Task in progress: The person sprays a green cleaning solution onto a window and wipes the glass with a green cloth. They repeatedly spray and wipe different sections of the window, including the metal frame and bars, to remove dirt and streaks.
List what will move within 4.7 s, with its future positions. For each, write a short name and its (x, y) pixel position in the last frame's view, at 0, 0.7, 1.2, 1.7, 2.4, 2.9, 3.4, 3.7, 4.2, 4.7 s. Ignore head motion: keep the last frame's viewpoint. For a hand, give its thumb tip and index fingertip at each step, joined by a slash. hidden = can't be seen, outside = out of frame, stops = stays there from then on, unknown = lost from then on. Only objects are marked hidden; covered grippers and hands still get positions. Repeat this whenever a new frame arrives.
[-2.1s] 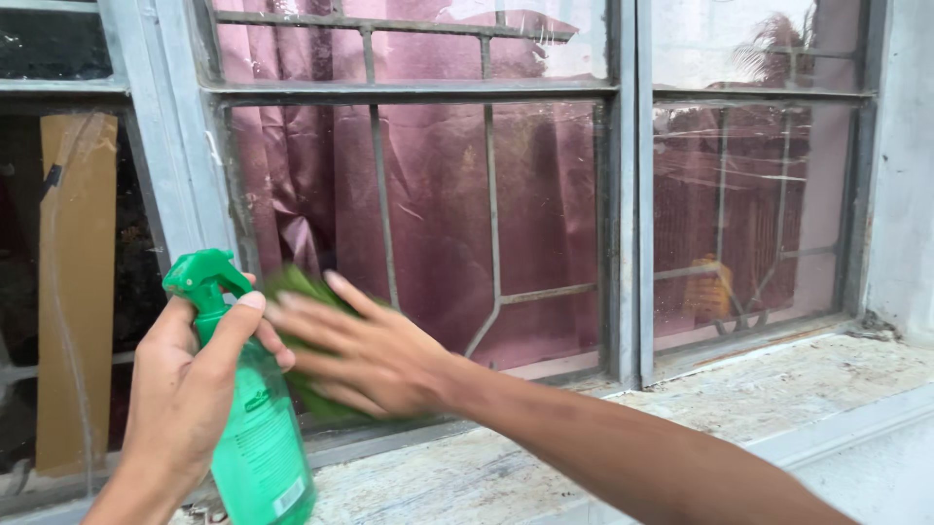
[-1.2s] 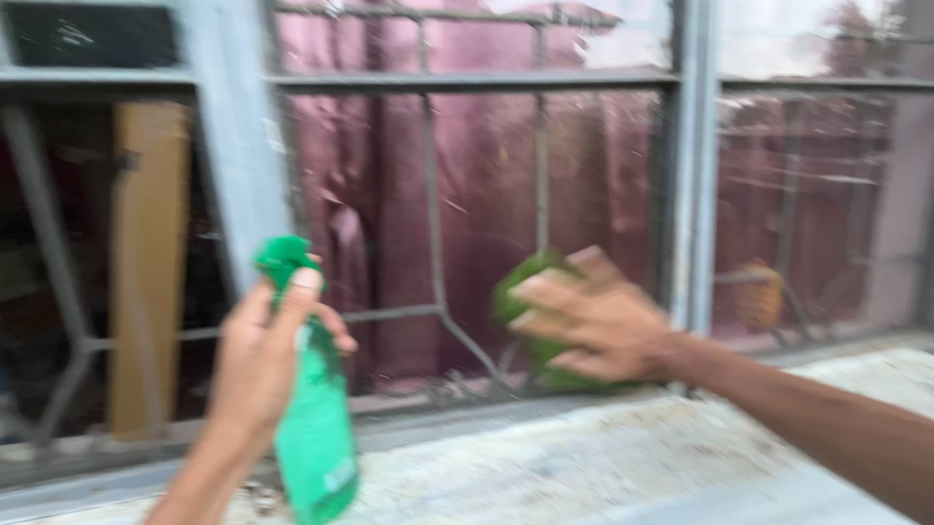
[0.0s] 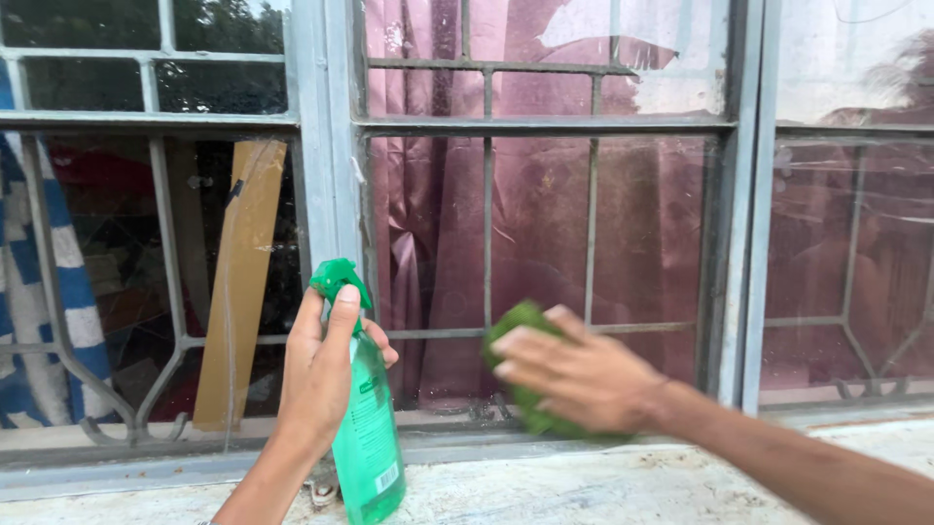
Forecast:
green spray bottle: (360, 397) (370, 384) (370, 376) (359, 373) (369, 379) (424, 363) (505, 358) (563, 352) (662, 355) (676, 352)
green cloth: (547, 373) (412, 225) (662, 251) (437, 396) (462, 382) (654, 298) (784, 325) (821, 318) (837, 303) (865, 303)
left hand: (349, 291)/(365, 295) (371, 292)/(385, 295) (380, 293)/(389, 290) (362, 272)/(376, 264) (359, 276)/(369, 267) (417, 270)/(424, 266) (534, 274)/(528, 262) (596, 275)/(588, 268) (722, 261)/(688, 270) (735, 254)/(697, 272)
right hand: (541, 405)/(507, 363) (386, 249)/(359, 188) (643, 241)/(666, 175) (421, 428)/(387, 399) (457, 428)/(413, 385) (655, 306)/(619, 281) (778, 297)/(752, 261) (827, 292)/(805, 253) (839, 280)/(820, 242) (867, 272)/(853, 233)

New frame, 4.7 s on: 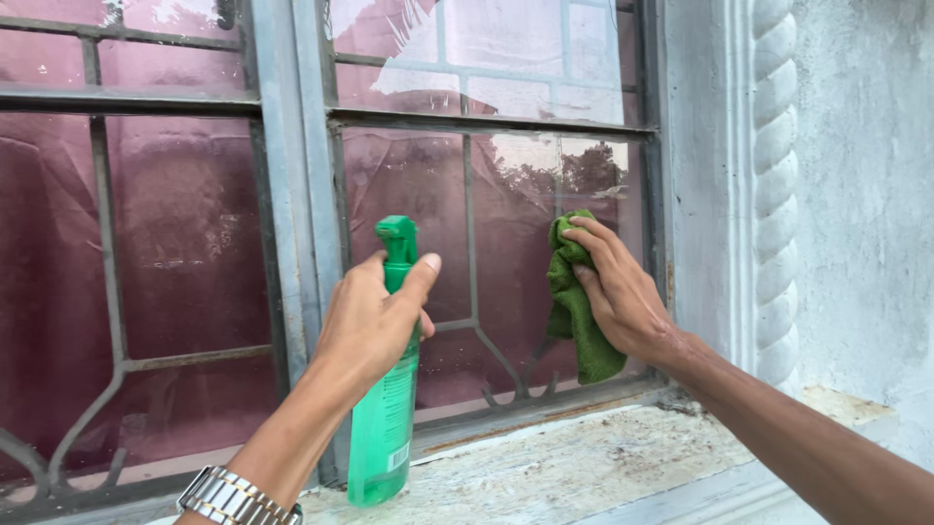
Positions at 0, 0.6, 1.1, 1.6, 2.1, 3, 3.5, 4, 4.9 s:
green spray bottle: (388, 372) (443, 360) (353, 396) (316, 394) (316, 390) (284, 388) (299, 384) stops
green cloth: (581, 299) (587, 303) (570, 264) (401, 246) (565, 221) (546, 212) (505, 331) (387, 219) (413, 264)
left hand: (435, 259)/(419, 281) (490, 255)/(475, 274) (384, 280)/(385, 291) (341, 285)/(340, 296) (328, 275)/(330, 278) (289, 270)/(304, 286) (304, 271)/(319, 284) stops
right hand: (580, 270)/(566, 234) (586, 272)/(573, 238) (556, 240)/(570, 197) (369, 247)/(370, 176) (542, 196)/(571, 144) (528, 178)/(556, 131) (485, 346)/(475, 296) (353, 223)/(346, 148) (395, 277)/(387, 217)

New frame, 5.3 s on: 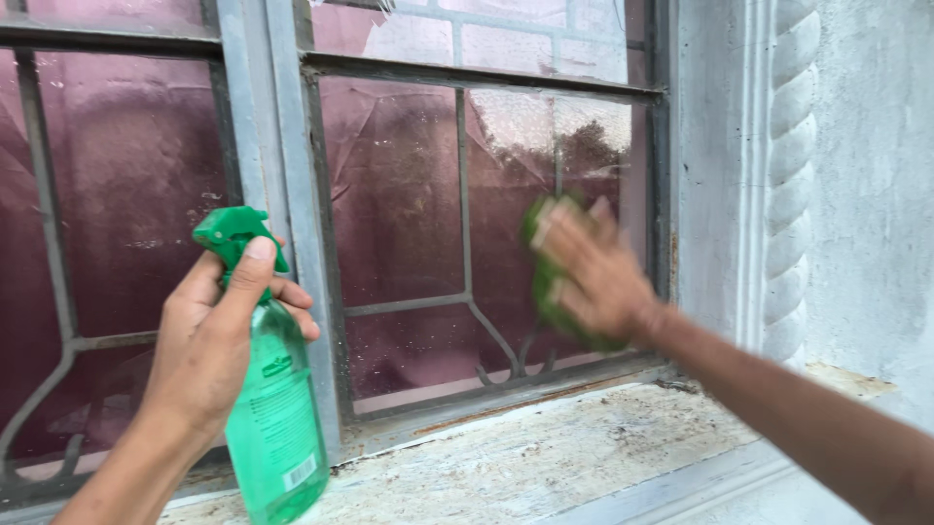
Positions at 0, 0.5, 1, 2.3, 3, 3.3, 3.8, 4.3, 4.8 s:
green spray bottle: (267, 373) (265, 372) (261, 369) (254, 373) (258, 367) (258, 373) (241, 374) (193, 377) outside
green cloth: (572, 271) (380, 300) (519, 326) (557, 277) (603, 324) (582, 196) (416, 173) (422, 208) (286, 313)
left hand: (261, 241)/(281, 256) (256, 240)/(277, 254) (260, 241)/(278, 253) (250, 239)/(268, 248) (259, 239)/(275, 251) (255, 242)/(273, 251) (272, 263)/(270, 258) (225, 242)/(225, 246) outside
right hand: (546, 281)/(527, 227) (336, 328)/(327, 247) (506, 369)/(483, 311) (536, 287)/(526, 237) (588, 348)/(566, 297) (567, 178)/(581, 123) (383, 189)/(361, 114) (413, 204)/(358, 170) (266, 317)/(178, 303)

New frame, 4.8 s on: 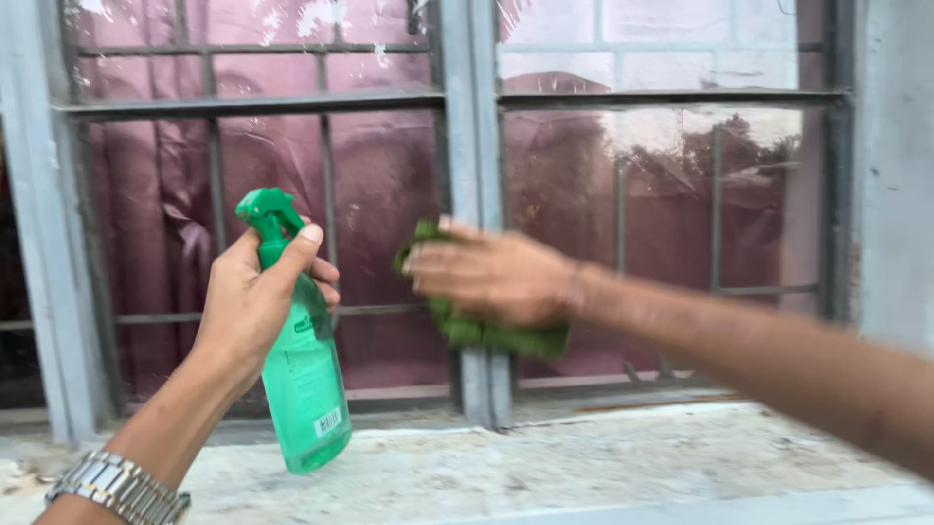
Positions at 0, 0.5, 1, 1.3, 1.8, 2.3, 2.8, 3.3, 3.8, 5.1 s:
green spray bottle: (298, 337) (240, 322) (238, 331) (232, 330) (190, 326) (141, 324) (129, 330) (180, 290) (195, 172) (231, 264)
green cloth: (474, 292) (446, 355) (456, 333) (395, 287) (352, 345) (301, 346) (279, 299) (333, 118) (411, 80) (252, 59)
left hand: (312, 228)/(314, 232) (258, 223)/(270, 223) (252, 228)/(268, 222) (250, 231)/(265, 227) (199, 229)/(214, 229) (148, 223)/(175, 221) (133, 231)/(163, 228) (180, 189)/(204, 187) (196, 54)/(216, 80) (234, 145)/(263, 171)
right hand: (459, 293)/(408, 278) (408, 397)/(363, 362) (433, 354)/(393, 330) (387, 324)/(346, 290) (325, 367)/(279, 331) (273, 379)/(224, 356) (267, 322)/(221, 272) (314, 114)/(296, 90) (402, 78)/(372, 21) (220, 74)/(195, 18)

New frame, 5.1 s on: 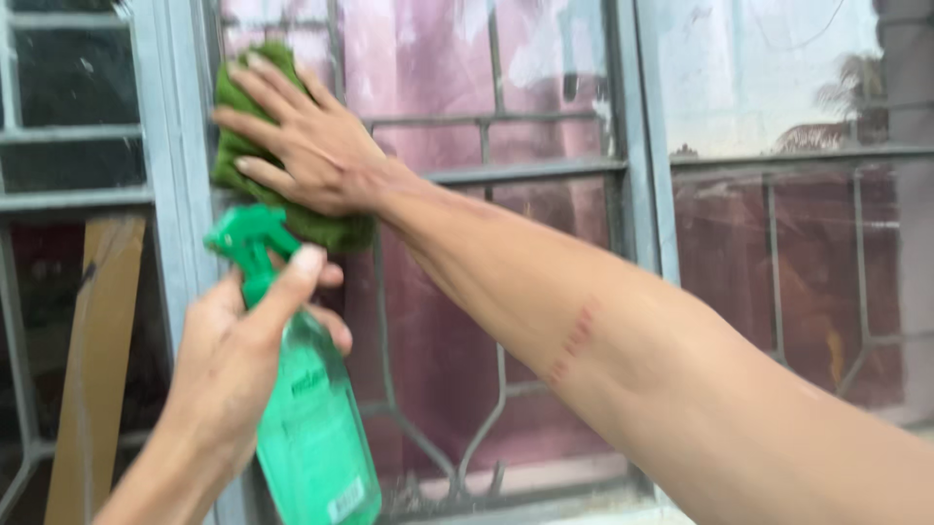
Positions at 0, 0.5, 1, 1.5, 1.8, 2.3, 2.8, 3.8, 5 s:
green spray bottle: (302, 386) (319, 366) (442, 298) (543, 259) (547, 269) (545, 296) (550, 316) (510, 340) (581, 339)
green cloth: (285, 149) (549, 155) (756, 102) (833, 86) (766, 95) (607, 106) (560, 108) (827, 123) (655, 276)
left hand: (307, 252)/(325, 272) (334, 241)/(350, 263) (471, 181)/(475, 207) (572, 151)/(559, 179) (581, 160)/(568, 183) (571, 190)/(556, 210) (566, 211)/(560, 239) (520, 224)/(521, 257) (596, 228)/(586, 249)
right hand: (252, 167)/(226, 112) (553, 136)/(523, 110) (794, 59)/(802, 9) (868, 45)/outside (784, 62)/(806, 8) (594, 117)/(578, 56) (545, 128)/(534, 67) (823, 87)/(827, 37) (625, 301)/(608, 239)

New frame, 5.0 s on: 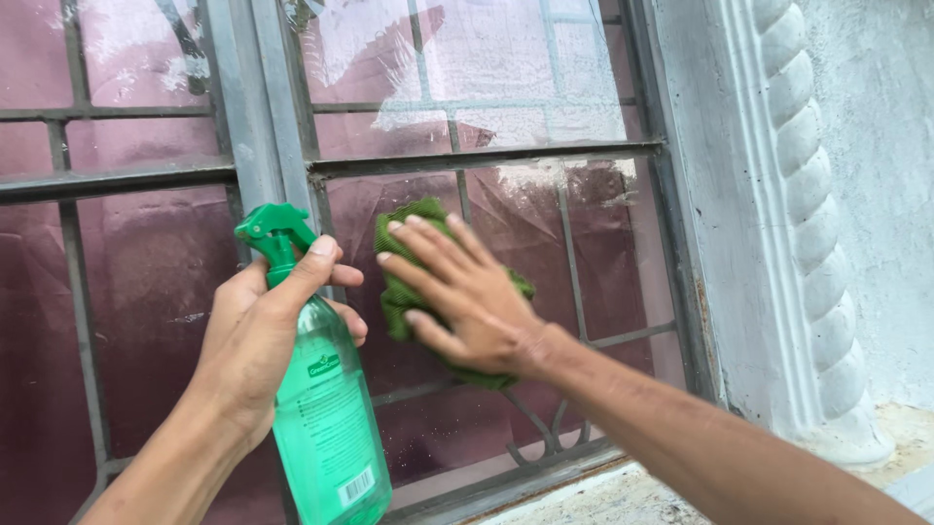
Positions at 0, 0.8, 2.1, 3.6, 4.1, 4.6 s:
green spray bottle: (318, 375) (303, 397) (289, 419) (79, 523) outside outside
green cloth: (441, 292) (577, 364) (586, 357) (497, 273) (298, 267) (276, 353)
left hand: (327, 241)/(339, 266) (311, 274)/(323, 297) (298, 289)/(312, 317) (87, 329)/(119, 364) outside outside
right hand: (412, 321)/(386, 252) (560, 392)/(523, 341) (562, 382)/(530, 326) (485, 252)/(470, 213) (234, 247)/(190, 213) (217, 370)/(203, 302)

